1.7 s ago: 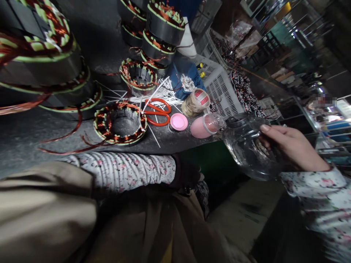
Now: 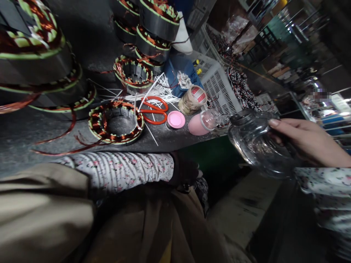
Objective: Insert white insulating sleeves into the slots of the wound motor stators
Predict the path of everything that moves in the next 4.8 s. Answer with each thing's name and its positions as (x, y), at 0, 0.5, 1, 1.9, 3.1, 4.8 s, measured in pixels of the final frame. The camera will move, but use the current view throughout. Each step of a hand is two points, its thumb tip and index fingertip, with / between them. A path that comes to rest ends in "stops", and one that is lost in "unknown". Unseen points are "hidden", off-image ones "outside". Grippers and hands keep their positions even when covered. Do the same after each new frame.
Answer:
clear plastic water bottle: (260, 144) (260, 143) (257, 144) (249, 207) (258, 230) (258, 199)
black bottle cap: hidden hidden hidden (239, 184) (261, 212) (281, 190)
left hand: (182, 182)/(193, 178) (181, 183)/(193, 178) (183, 186)/(197, 177) (232, 204)/(250, 169) (253, 225)/(271, 205) unknown
right hand: (266, 119)/(278, 140) (268, 119)/(277, 139) (265, 120)/(272, 139) (259, 216)/(249, 216) (273, 238)/(246, 223) (240, 206)/(235, 188)

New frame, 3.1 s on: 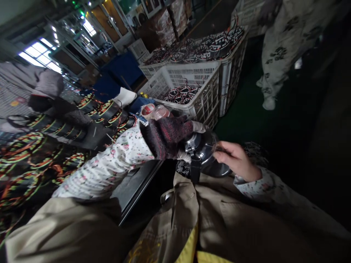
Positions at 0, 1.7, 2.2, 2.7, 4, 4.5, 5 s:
clear plastic water bottle: (211, 155) (209, 131) (201, 127) (197, 135) (192, 134) (191, 133) (195, 134)
black bottle cap: (193, 142) (213, 107) (200, 107) (197, 109) (198, 105) (194, 109) (199, 104)
right hand: (210, 152)/(213, 157) (194, 150)/(192, 140) (191, 142)/(192, 142) (194, 125)/(196, 104) (194, 127)/(194, 106) (177, 129)/(197, 109) (190, 119)/(191, 92)

